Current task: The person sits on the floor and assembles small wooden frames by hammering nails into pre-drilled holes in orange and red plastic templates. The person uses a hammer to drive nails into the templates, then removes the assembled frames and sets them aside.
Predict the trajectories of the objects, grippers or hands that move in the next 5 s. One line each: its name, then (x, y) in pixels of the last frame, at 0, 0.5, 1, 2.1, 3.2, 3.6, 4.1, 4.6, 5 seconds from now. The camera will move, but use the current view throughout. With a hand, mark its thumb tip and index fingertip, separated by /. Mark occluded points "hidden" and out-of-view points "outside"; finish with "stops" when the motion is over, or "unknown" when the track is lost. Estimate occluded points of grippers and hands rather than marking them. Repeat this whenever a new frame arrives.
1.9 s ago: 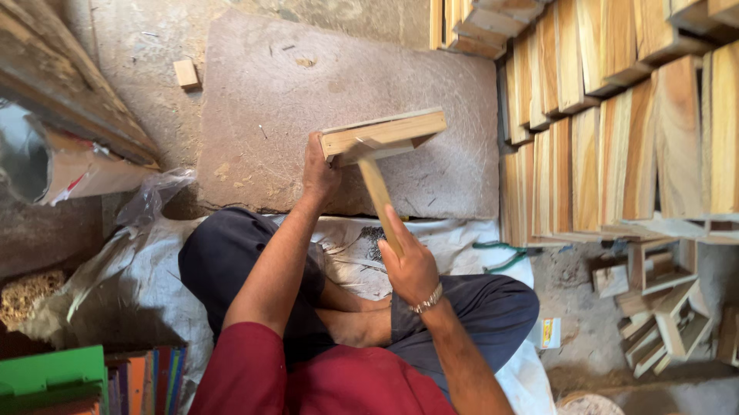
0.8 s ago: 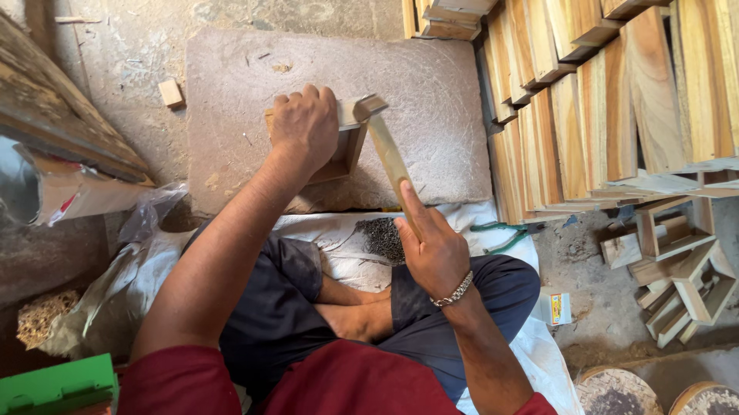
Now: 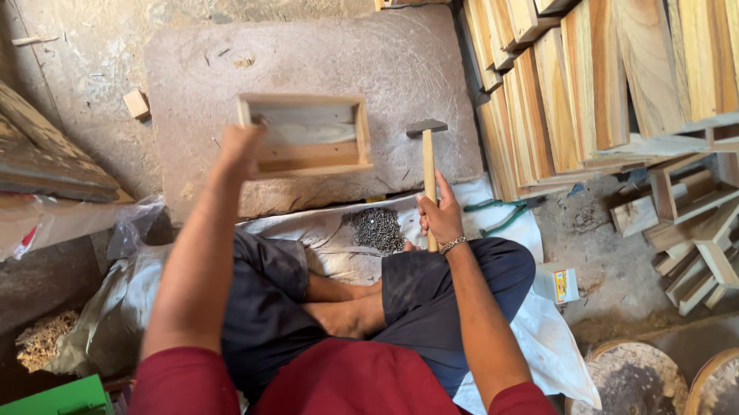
hammer with wooden handle: (430, 175) (420, 148) (406, 154) (420, 159) (422, 151) stops
orange plastic plate with cutouts: hidden outside outside (305, 126) (301, 113) (301, 111) (300, 112) (302, 116) (306, 118)
left hand: (263, 117)/(262, 128) (237, 200)/(197, 183) outside (342, 157)/(337, 151) (247, 111)/(248, 106) (248, 107)/(252, 94) (246, 102)/(251, 89) (247, 101)/(251, 89) (251, 132)/(258, 131)
right hand: (418, 196)/(433, 167) (404, 192)/(424, 166) (395, 191)/(415, 161) (389, 214)/(399, 190) (352, 155)/(358, 128) (347, 150)/(355, 126) (345, 154)/(354, 129) (346, 156)/(356, 130) (350, 153)/(374, 128)

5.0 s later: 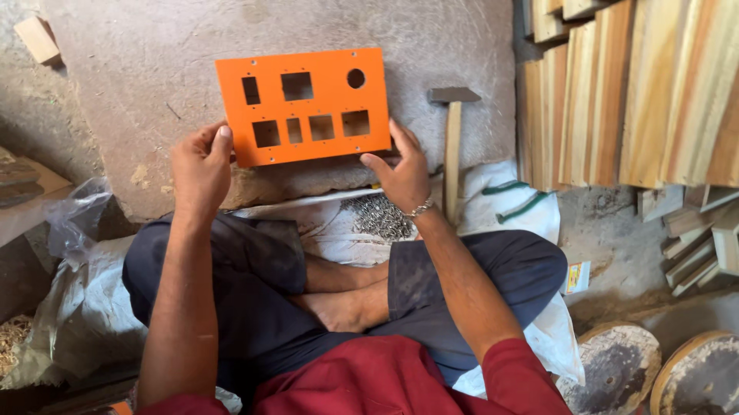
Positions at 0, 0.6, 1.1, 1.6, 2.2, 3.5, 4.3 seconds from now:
left hand: (225, 127)/(234, 120) (239, 131)/(238, 127) (363, 227)/(363, 223) (387, 227)/(385, 225) (394, 238)/(388, 233) (360, 43)/(366, 30) (364, 57)/(362, 53)
right hand: (363, 156)/(393, 116) (361, 162)/(394, 118) (427, 202)/(445, 162) (429, 193)/(455, 162) (432, 192)/(456, 161) (419, 179)/(434, 159) (443, 165)/(438, 152)

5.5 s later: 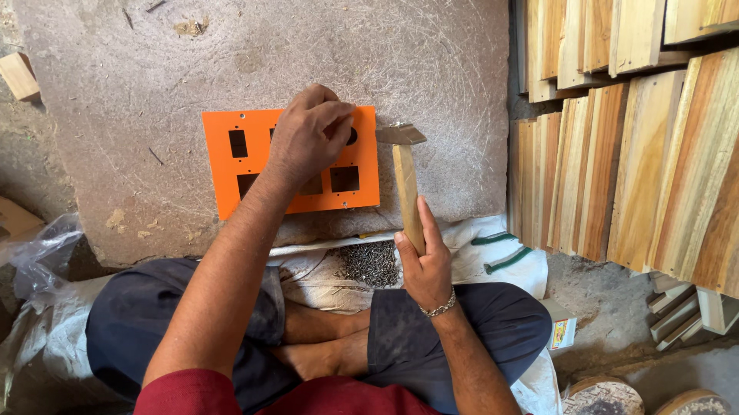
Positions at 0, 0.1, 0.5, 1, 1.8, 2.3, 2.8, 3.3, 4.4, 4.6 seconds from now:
hammer with wooden handle: (406, 190) (407, 190) (406, 193) (402, 191) (410, 187) (415, 186) (414, 186) (408, 188) (388, 170) (386, 171)
left hand: (347, 119)/(347, 111) (351, 120)/(348, 109) (345, 115)/(345, 114) (342, 111)/(349, 112) (346, 109)/(343, 111) (338, 108)/(345, 103) (345, 108)/(344, 107) (344, 113)/(347, 113) (339, 116)/(339, 65) (338, 116)/(338, 65)
right hand: (399, 236)/(423, 199) (398, 235)/(421, 199) (398, 236)/(421, 200) (395, 235)/(416, 198) (401, 229)/(423, 193) (405, 228)/(428, 190) (405, 229)/(427, 192) (399, 231)/(421, 194) (387, 216)/(400, 177) (386, 217)/(400, 178)

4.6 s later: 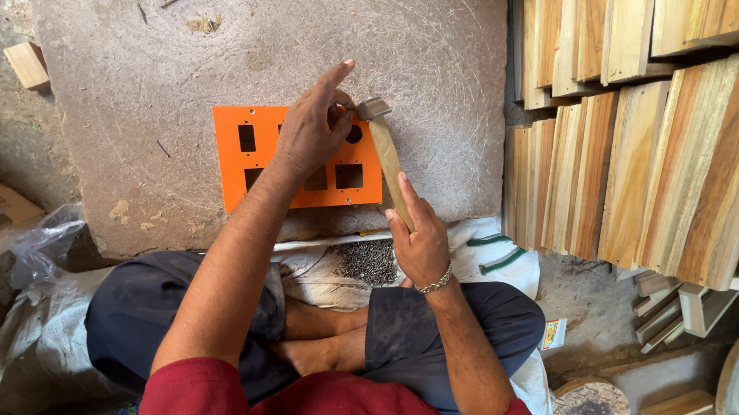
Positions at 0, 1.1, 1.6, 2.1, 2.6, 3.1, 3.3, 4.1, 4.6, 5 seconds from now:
hammer with wooden handle: (390, 168) (391, 171) (396, 165) (397, 167) (392, 168) (401, 165) (391, 167) (397, 167) (475, 189) (469, 177)
left hand: (345, 114)/(347, 63) (348, 115)/(348, 65) (348, 114)/(346, 64) (349, 113)/(345, 63) (350, 112)/(344, 60) (347, 112)/(341, 62) (349, 113)/(343, 60) (347, 112)/(339, 57) (331, 113)/(332, 60) (332, 105)/(333, 61)
right hand: (389, 213)/(404, 175) (391, 215)/(405, 177) (394, 214)/(410, 176) (394, 213)/(409, 175) (393, 212)/(406, 173) (394, 213)/(410, 177) (392, 214)/(406, 177) (394, 215)/(408, 177) (430, 213)/(459, 188) (418, 202)/(443, 182)

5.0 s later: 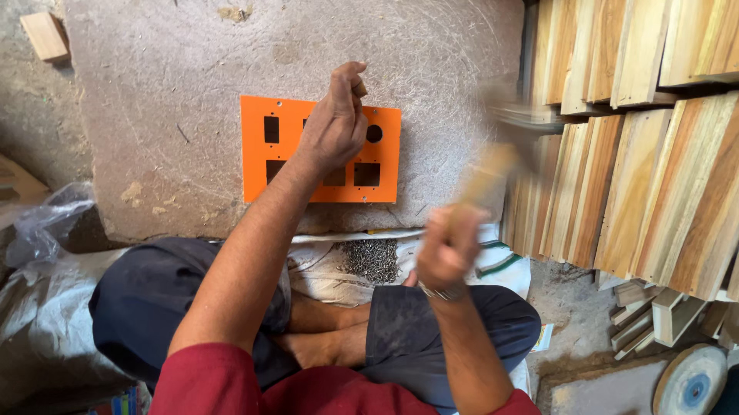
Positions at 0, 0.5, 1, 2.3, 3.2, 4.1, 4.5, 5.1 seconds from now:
hammer with wooden handle: (485, 182) (436, 197) (434, 196) (437, 192) (439, 198) (330, 152) (326, 149) (340, 151)
left hand: (349, 103)/(357, 61) (350, 99)/(358, 64) (379, 229)/(376, 221) (275, 129)/(276, 120) (275, 93)/(273, 89) (270, 92)/(239, 63) (269, 94)/(239, 61) (276, 104)/(277, 93)
right hand: (432, 203)/(462, 185) (421, 230)/(453, 196) (422, 215)/(440, 191) (416, 222)/(445, 196) (426, 232)/(434, 206) (342, 213)/(351, 176) (339, 210)/(347, 172) (346, 215)/(360, 176)

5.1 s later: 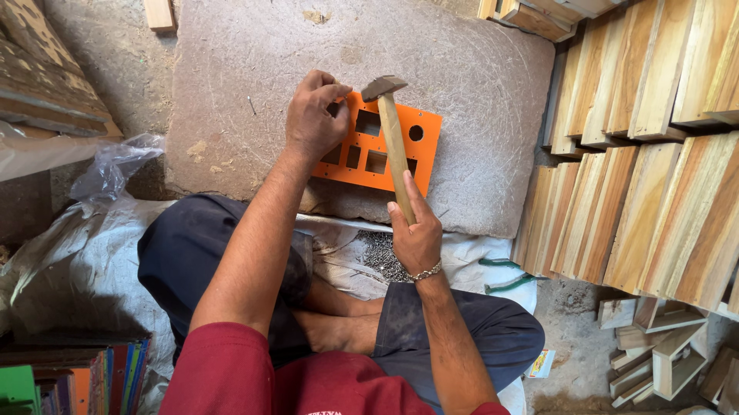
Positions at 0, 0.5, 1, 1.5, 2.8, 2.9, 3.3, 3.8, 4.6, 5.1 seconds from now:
hammer with wooden handle: (395, 148) (405, 159) (405, 162) (400, 163) (383, 143) (387, 145) (417, 165) (458, 192) (453, 196) (456, 189)
left hand: (344, 103)/(347, 94) (340, 88)/(337, 93) (336, 85)/(339, 83) (342, 91)/(342, 95) (337, 94)/(330, 58) (336, 94)/(330, 57) (347, 97)/(348, 89) (340, 88)/(339, 86) (340, 90)/(341, 89) (341, 93)/(341, 92)
right hand: (390, 205)/(408, 172) (396, 212)/(416, 180) (394, 217)/(415, 185) (390, 218)/(411, 186) (385, 199)/(398, 165) (388, 201)/(404, 169) (409, 221)/(429, 190) (438, 233)/(463, 208) stops

